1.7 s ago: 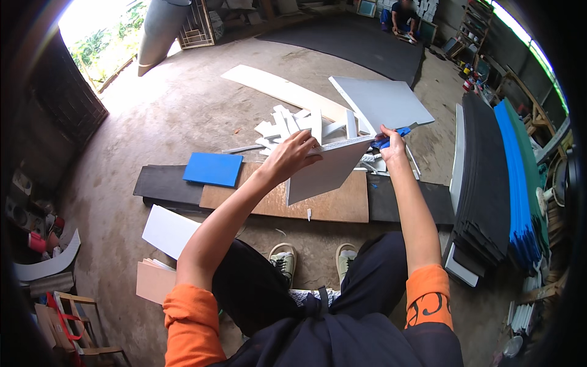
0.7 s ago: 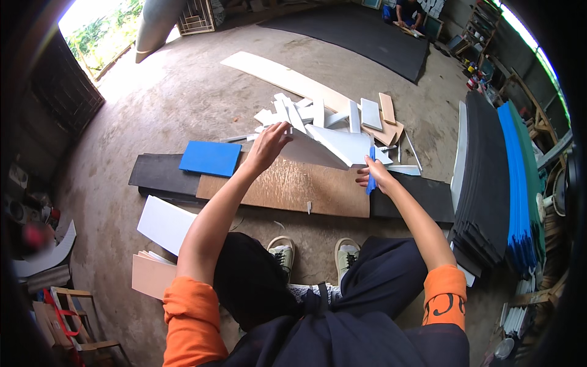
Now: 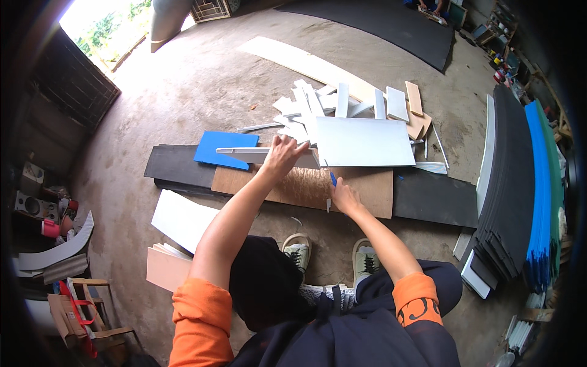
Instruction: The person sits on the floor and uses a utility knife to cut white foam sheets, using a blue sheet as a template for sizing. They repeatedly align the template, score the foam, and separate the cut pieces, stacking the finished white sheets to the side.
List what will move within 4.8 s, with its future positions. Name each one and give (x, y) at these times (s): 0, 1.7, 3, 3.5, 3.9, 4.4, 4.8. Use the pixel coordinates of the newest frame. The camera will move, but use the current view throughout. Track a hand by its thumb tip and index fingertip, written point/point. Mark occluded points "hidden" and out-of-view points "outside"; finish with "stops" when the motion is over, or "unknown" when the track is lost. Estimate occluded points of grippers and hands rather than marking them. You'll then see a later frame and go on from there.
white foam sheet: (271, 156) (298, 109) (308, 102) (277, 165) (293, 156) (290, 140) (290, 140)
blue utility knife: (333, 180) (407, 140) (352, 137) (322, 139) (350, 151) (324, 179) (324, 179)
left hand: (292, 154)/(303, 143) (285, 105)/(276, 98) (288, 120)/(264, 110) (244, 192)/(238, 178) (269, 181)/(262, 166) (246, 186)/(241, 184) (245, 174)/(236, 173)
right hand: (332, 186)/(340, 185) (394, 123)/(399, 124) (342, 123)/(343, 126) (317, 161)/(329, 148) (356, 166)/(361, 161) (317, 163)/(319, 151) (261, 145)/(260, 131)

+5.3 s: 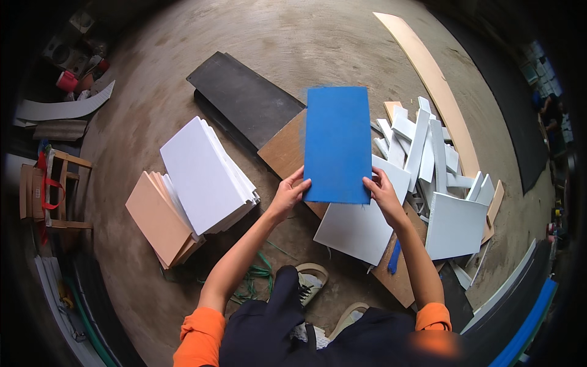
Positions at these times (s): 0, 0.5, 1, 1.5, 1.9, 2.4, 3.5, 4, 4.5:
blue template sheet: (338, 145) (368, 202) (373, 189) stops
left hand: (310, 180)/(309, 164) (333, 217)/(327, 197) (339, 207)/(338, 187) (337, 212)/(339, 191) (338, 212)/(339, 191) (339, 213)/(341, 184) (338, 210)/(342, 183) (340, 211)/(345, 185) (352, 191)/(346, 172)
right hand: (365, 177)/(366, 168) (369, 233)/(386, 219) (376, 218)/(390, 203) (382, 230)/(391, 211) (374, 251)/(381, 235) (377, 221)/(394, 200) (382, 214)/(393, 200) stops

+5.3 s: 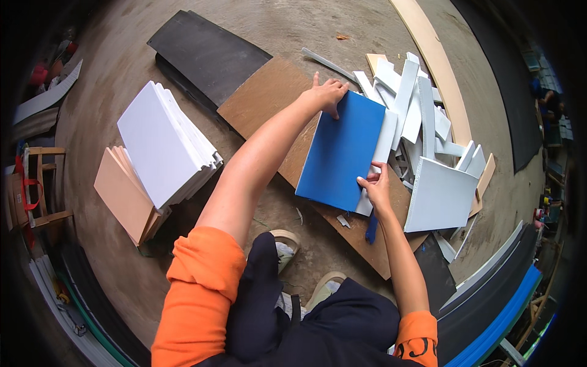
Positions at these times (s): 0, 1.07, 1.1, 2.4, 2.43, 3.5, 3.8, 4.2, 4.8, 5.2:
blue utility knife: (371, 227) (371, 227) (371, 227) (386, 173) (387, 167) (345, 229) (380, 184) (388, 115) (375, 192) (384, 110)
left hand: (332, 121)/(347, 85) (326, 189)/(337, 161) (327, 186)/(337, 160) (339, 181)/(353, 132) (340, 183)/(355, 131) (342, 184)/(356, 127) unknown
right hand: (358, 180)/(371, 164) (373, 186)/(383, 176) (377, 190)/(388, 179) (384, 163)/(384, 163) (385, 158)/(387, 158) (343, 234)/(348, 232) (375, 190)/(380, 191) (382, 123)/(384, 123) (368, 202)/(374, 201) (378, 119)/(381, 120)

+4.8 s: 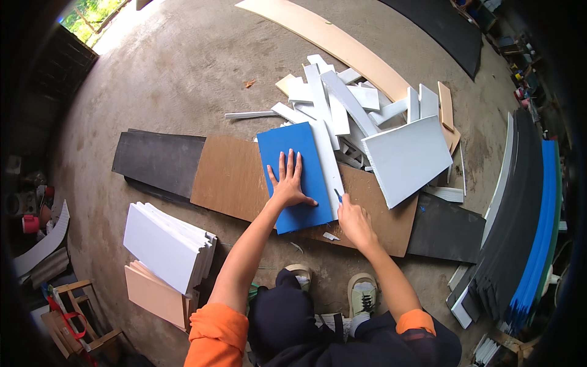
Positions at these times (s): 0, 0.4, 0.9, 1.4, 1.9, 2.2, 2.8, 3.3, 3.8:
blue utility knife: (339, 197) (312, 125) (334, 213) (339, 186) (329, 153) (339, 201) (338, 231) (333, 153) (329, 158)
right hand: (341, 207)/(346, 203) (314, 134)/(318, 132) (334, 216)/(337, 213) (340, 195)/(347, 194) (319, 139)/(321, 138) (328, 184)/(332, 181) (336, 238)/(342, 236) (333, 157)/(339, 160) (318, 140)/(321, 140)

